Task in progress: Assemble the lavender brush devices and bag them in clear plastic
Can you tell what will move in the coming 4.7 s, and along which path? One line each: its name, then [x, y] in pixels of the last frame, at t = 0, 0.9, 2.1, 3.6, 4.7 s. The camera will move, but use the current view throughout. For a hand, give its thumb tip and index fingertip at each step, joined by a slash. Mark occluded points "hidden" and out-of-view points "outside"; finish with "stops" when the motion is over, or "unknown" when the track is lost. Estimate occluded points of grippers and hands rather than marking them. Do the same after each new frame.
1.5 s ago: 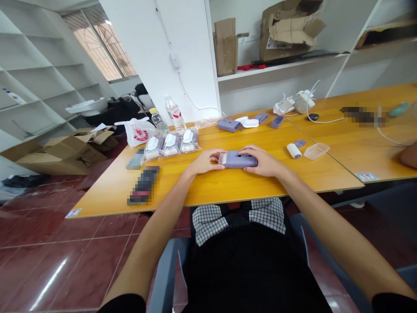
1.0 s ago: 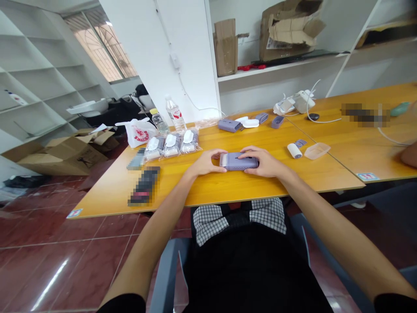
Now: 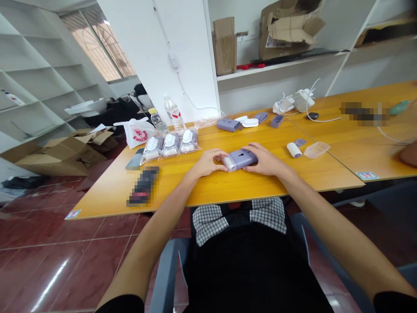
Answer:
left hand: [228, 171]/[229, 158] [232, 176]/[236, 155] [216, 163]/[218, 147] [217, 158]/[218, 150] [217, 159]/[218, 150]
right hand: [244, 169]/[241, 149] [244, 173]/[239, 153] [255, 161]/[251, 141] [262, 154]/[261, 146] [257, 142]/[254, 139]

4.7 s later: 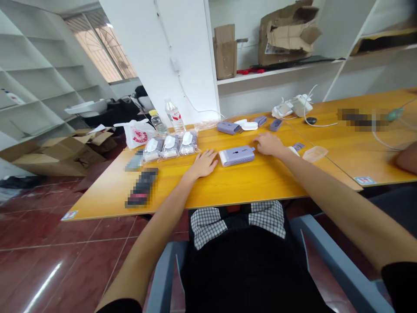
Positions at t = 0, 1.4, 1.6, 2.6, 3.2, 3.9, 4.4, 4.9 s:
white oval brush pad: [250, 126] [254, 138] [249, 141] [242, 151] stops
left hand: [217, 161]/[218, 153] [228, 168]/[223, 141] [227, 168]/[226, 145] [225, 168]/[225, 147] [225, 168]/[226, 149] [225, 168]/[229, 153] stops
right hand: [256, 145]/[253, 142] [252, 142]/[249, 131] [248, 144]/[242, 135] [243, 158]/[234, 150] [242, 160]/[233, 150] [244, 159]/[235, 150] [241, 160]/[233, 151] [243, 154]/[237, 146]

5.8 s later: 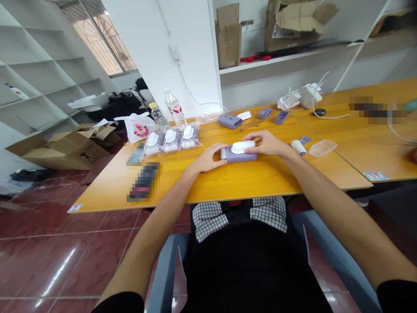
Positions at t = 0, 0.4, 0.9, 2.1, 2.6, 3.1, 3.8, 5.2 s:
left hand: [227, 162]/[231, 147] [227, 163]/[230, 148] [227, 163]/[229, 148] [225, 165]/[230, 150] [224, 157]/[225, 142] [216, 150]/[219, 144] stops
right hand: [245, 152]/[242, 143] [245, 152]/[241, 142] [243, 151]/[239, 141] [252, 153]/[247, 147] [248, 144]/[246, 142] [254, 142]/[254, 136] [254, 144]/[255, 136] [262, 135]/[270, 133]

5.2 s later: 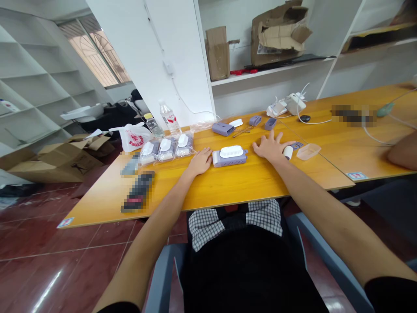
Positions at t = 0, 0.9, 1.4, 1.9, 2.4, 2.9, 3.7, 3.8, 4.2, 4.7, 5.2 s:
small flat lavender plate: [296, 145] [296, 145] [296, 145] [296, 145] [249, 150] [255, 163] stops
metal coil spring: [241, 134] [241, 134] [241, 134] [241, 134] [243, 144] [252, 156] [247, 176] [249, 178] [252, 178] [254, 171] [256, 164]
metal coil spring: [243, 130] [243, 130] [243, 130] [251, 138] [257, 150] stops
white lint roller: [288, 152] [283, 151] [279, 151] stops
left hand: [211, 158]/[213, 151] [211, 158]/[214, 152] [211, 159]/[214, 152] [211, 159]/[214, 153] [211, 159]/[214, 153] [211, 169]/[215, 148] [234, 175]/[238, 175] [241, 179]/[245, 179] [242, 171]/[255, 167] [245, 175]/[256, 171] [246, 170]/[252, 166]
right hand: [254, 141]/[261, 140] [245, 137]/[238, 132] [252, 134]/[248, 130] [262, 132]/[263, 132] [250, 152]/[250, 155] [260, 171]/[260, 175] [258, 177]/[257, 180] [260, 178]/[258, 181] [262, 179]/[262, 182] [259, 168]/[256, 172] [259, 167]/[258, 172]

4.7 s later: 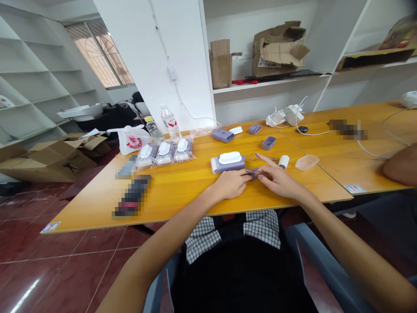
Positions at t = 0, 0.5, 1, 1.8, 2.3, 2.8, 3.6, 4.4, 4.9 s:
small flat lavender plate: [252, 173] [251, 172] [245, 184] [232, 184] stops
metal coil spring: [254, 180] [256, 173] [259, 174] [243, 171] [244, 173] [246, 177] [247, 177] [248, 184] [248, 184]
left hand: [244, 184]/[255, 180] [246, 178]/[252, 174] [246, 194]/[241, 190] [228, 188]/[229, 185] [228, 188]/[230, 183] [228, 188]/[230, 183] [227, 188]/[230, 176] stops
right hand: [259, 177]/[256, 180] [259, 176]/[258, 181] [257, 167]/[252, 171] [233, 177]/[238, 175] [233, 179]/[233, 179] [232, 186]/[231, 182] stops

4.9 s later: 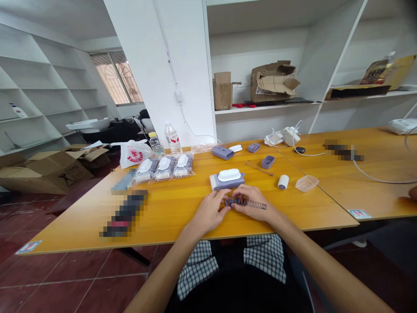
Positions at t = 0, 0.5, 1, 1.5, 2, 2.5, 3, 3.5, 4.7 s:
left hand: [227, 207]/[232, 194] [227, 207]/[233, 194] [229, 207]/[235, 194] [231, 207]/[235, 197] [229, 207]/[234, 199] [204, 193]/[204, 186] [187, 194]/[187, 189] [225, 207]/[223, 196] [232, 207]/[231, 199]

